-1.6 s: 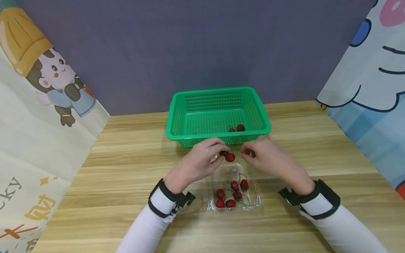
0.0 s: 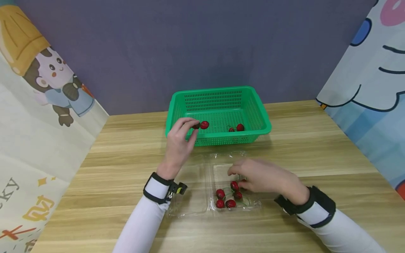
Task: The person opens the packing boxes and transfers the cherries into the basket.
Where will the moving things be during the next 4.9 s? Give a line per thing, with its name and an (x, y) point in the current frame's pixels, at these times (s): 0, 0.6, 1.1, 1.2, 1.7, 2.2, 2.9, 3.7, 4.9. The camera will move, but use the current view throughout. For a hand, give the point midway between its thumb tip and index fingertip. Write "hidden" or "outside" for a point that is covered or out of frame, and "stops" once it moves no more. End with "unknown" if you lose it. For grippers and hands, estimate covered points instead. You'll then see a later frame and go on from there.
pair of red cherries: (201, 125) (194, 130) (198, 134) stops
pair of red cherries: (237, 186) (237, 187) (236, 185) (236, 185) (235, 182) (231, 174) (232, 158) (246, 132) (255, 128)
left hand: (199, 125) (194, 127) (193, 128) (193, 128) (195, 128) (200, 130) (210, 139) (228, 175) (226, 194)
right hand: (236, 183) (237, 193) (236, 191) (236, 190) (235, 186) (233, 179) (232, 158) (248, 133) (260, 128)

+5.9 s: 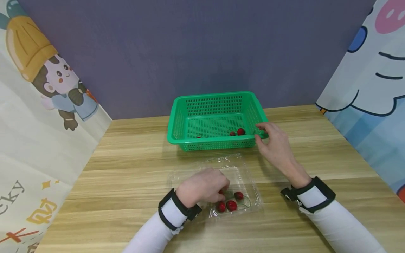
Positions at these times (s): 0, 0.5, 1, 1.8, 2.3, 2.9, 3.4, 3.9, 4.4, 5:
pair of red cherries: (221, 202) (223, 199) (223, 193) (224, 168) (216, 148) (202, 139) (193, 131) (187, 133) hidden hidden
pair of red cherries: (235, 201) (235, 201) (235, 201) (235, 201) (235, 201) (235, 201) (235, 196) (235, 196) (235, 195) (228, 189)
left hand: (225, 200) (229, 198) (231, 192) (228, 167) (218, 145) (203, 133) (192, 129) (188, 131) stops
right hand: (259, 131) (259, 132) (258, 133) (254, 137) (241, 161) (237, 187) (241, 196) (240, 196) (240, 197) (234, 191)

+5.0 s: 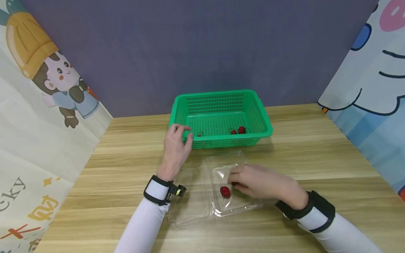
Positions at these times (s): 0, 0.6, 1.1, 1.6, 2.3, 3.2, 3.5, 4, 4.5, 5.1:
pair of red cherries: (230, 188) (226, 158) (245, 127) (260, 130) (260, 125) (252, 124) (251, 124) (247, 126) (244, 127) (242, 129)
left hand: (191, 131) (194, 133) (194, 134) (195, 134) (196, 135) (198, 137) stops
right hand: (235, 189) (233, 160) (253, 131) (264, 124) (263, 121) (257, 125) (253, 127) (251, 127) (248, 126) (246, 128)

